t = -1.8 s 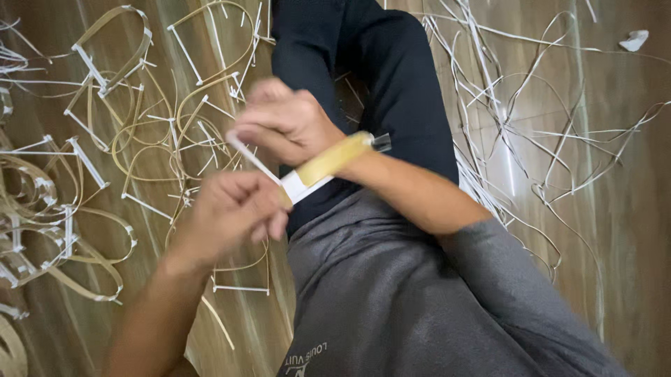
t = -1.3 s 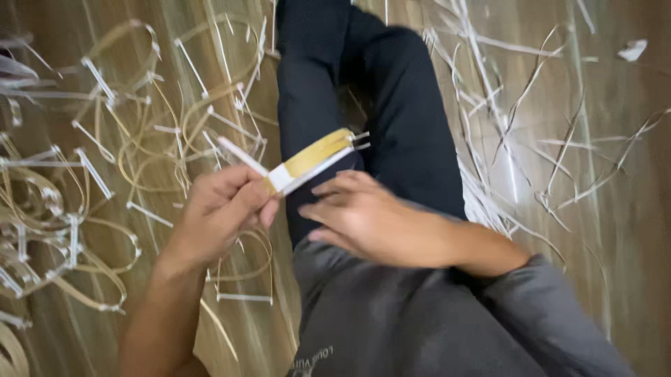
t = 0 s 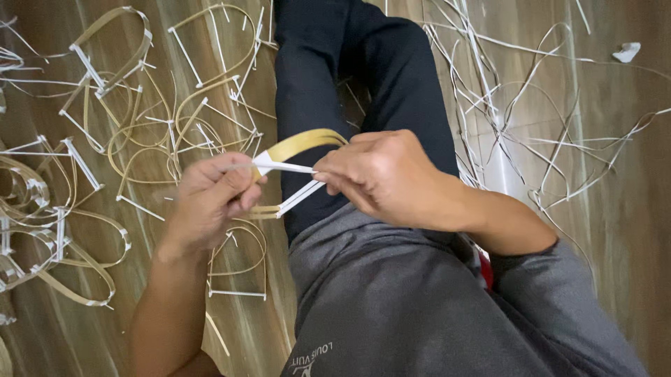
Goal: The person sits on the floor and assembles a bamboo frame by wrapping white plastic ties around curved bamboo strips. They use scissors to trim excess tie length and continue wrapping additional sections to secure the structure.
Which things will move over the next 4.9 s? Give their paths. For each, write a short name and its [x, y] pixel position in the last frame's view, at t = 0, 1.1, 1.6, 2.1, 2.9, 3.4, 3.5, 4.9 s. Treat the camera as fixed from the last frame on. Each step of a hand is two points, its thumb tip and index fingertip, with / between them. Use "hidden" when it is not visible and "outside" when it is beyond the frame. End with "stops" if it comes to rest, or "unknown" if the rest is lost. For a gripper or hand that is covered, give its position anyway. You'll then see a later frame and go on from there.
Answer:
curved bamboo frame: [281, 155] [309, 165] [316, 174] [291, 163] [301, 151] [323, 165] [323, 161] [313, 172]
white plastic tie: [291, 168] [291, 175] [302, 183] [256, 119] [310, 161] [314, 213] [294, 212] [300, 191]
left hand: [245, 169]/[261, 175] [308, 173]/[291, 162] [319, 182]/[299, 168] [306, 172]/[287, 153] [287, 167]/[275, 150] [287, 177]/[294, 195] [285, 175]/[297, 190] [290, 191]/[277, 178]
right hand: [326, 181]/[324, 177] [338, 234]/[322, 223] [293, 158]/[273, 140] [283, 184]/[282, 95] [304, 178]/[309, 167] [321, 241]/[334, 223] [295, 246]/[304, 231] [345, 261]/[340, 252]

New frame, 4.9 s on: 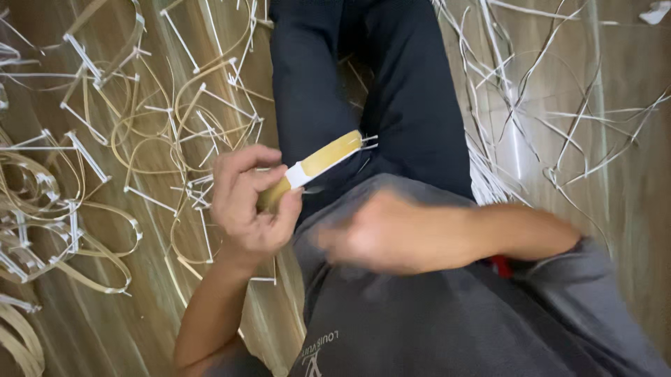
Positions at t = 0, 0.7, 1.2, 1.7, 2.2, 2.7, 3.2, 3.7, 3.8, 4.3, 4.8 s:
curved bamboo frame: [317, 163] [309, 172] [304, 165] [304, 165] [289, 159] [302, 164] [295, 158] [297, 154] stops
white plastic tie: [304, 183] [231, 103] [289, 178] [362, 230] [311, 188] [302, 201] [305, 195] [314, 174] [315, 177] [316, 174] [318, 166]
left hand: [293, 185]/[278, 171] [293, 189]/[279, 173] [285, 187]/[268, 172] [284, 184]/[270, 170] [272, 176]/[256, 163] [294, 180]/[276, 164] [286, 173]/[265, 159] [288, 171]/[266, 155] [290, 172]/[269, 156] [288, 169]/[269, 153] [291, 167]/[270, 153]
right hand: [355, 255]/[349, 246] [253, 146]/[217, 84] [310, 213]/[277, 163] [453, 127]/outside [341, 208]/[311, 154] [329, 218]/[303, 208] [327, 197]/[303, 183] [315, 172]/[306, 154] [315, 174]/[307, 159] [303, 170]/[310, 165] [305, 168]/[316, 154]

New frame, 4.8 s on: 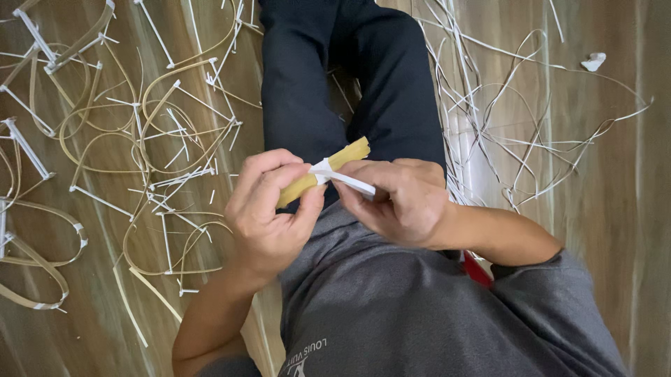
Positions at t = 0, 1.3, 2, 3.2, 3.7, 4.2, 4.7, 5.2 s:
curved bamboo frame: [327, 167] [329, 166] [329, 172] [346, 189] [326, 184] [319, 171] [322, 173] [331, 175]
white plastic tie: [348, 182] [348, 185] [349, 187] [340, 130] [327, 136] [333, 186] [321, 191] [313, 187]
left hand: [315, 180]/[302, 166] [316, 183]/[302, 167] [317, 186]/[308, 170] [319, 204]/[313, 192] [308, 193]/[306, 183] [290, 191]/[282, 174] [289, 185]/[299, 174] [327, 188]/[316, 171]

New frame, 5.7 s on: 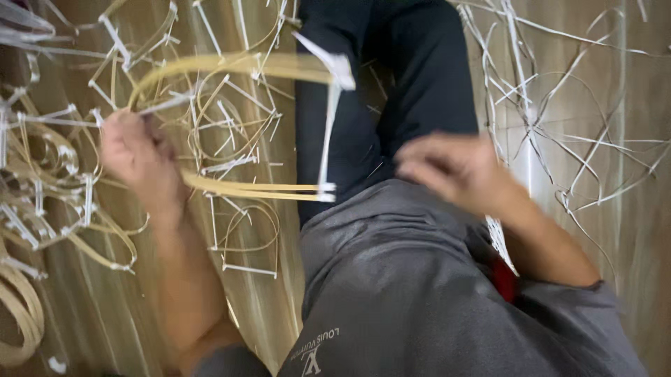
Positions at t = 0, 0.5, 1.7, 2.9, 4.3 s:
curved bamboo frame: [215, 115] [322, 182] [331, 218] [352, 207] [369, 185]
white plastic tie: [342, 166] [354, 157] [395, 202] [370, 194] [376, 190]
left hand: [148, 119]/[158, 124] [331, 167]/[345, 152] [357, 199]/[355, 187] [353, 188]/[355, 179] [362, 183]/[366, 173]
right hand: [400, 171]/[396, 155] [358, 164]/[340, 132] [370, 185]/[352, 167] [373, 189]/[355, 175] [376, 184]/[357, 172]

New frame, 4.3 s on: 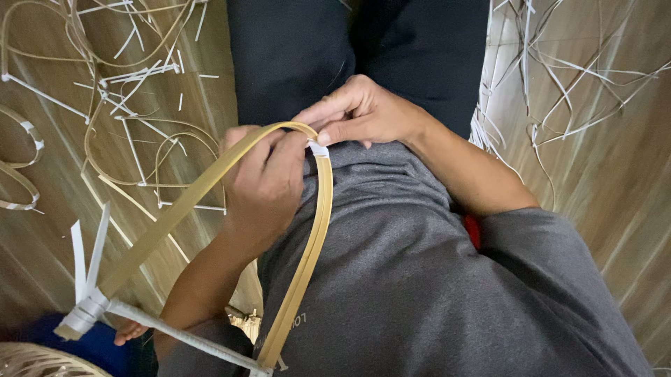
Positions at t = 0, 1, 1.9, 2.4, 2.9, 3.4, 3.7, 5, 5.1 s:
curved bamboo frame: [309, 141] [313, 141] [315, 142] [316, 140] [316, 139] [315, 140] [319, 139] [318, 133] [322, 132]
white plastic tie: [318, 149] [313, 148] [321, 151] [314, 148] [325, 150] [325, 152] [329, 153] [326, 145] [334, 154]
left hand: [299, 141]/[304, 130] [311, 169]/[313, 164] [306, 136]/[305, 137] [304, 152]/[307, 139] [315, 140]/[316, 133] [307, 147]/[312, 138] [316, 146]/[320, 137] [314, 136]/[313, 129] [320, 137]/[320, 130]

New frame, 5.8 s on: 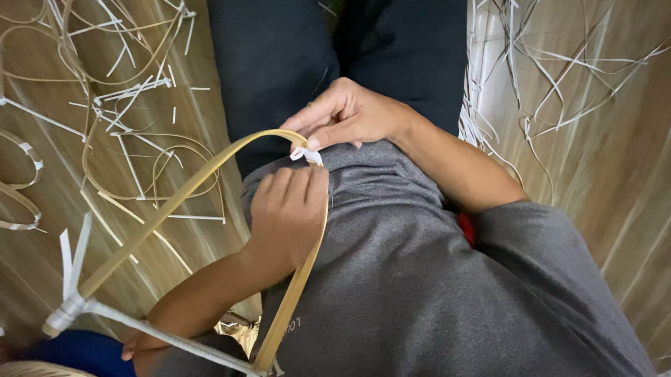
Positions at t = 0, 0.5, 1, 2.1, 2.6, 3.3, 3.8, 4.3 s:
curved bamboo frame: [302, 143] [304, 145] [304, 143] [307, 140] [306, 137] [341, 175] [358, 168] [349, 172]
white plastic tie: [305, 154] [309, 156] [309, 155] [309, 149] [300, 144] [297, 146] [318, 159] [319, 164]
left hand: [322, 188]/[323, 172] [322, 196]/[325, 177] [324, 200]/[324, 189] [329, 185]/[334, 171] [333, 174]/[330, 169] [289, 179]/[296, 178] [301, 170]/[307, 168] [301, 169]/[305, 173]
right hand: [308, 145]/[281, 129] [308, 149]/[282, 131] [308, 146]/[282, 130] [309, 141]/[283, 127] [309, 138]/[285, 124] [311, 133]/[292, 113] [311, 136]/[298, 124] [318, 135]/[310, 134]

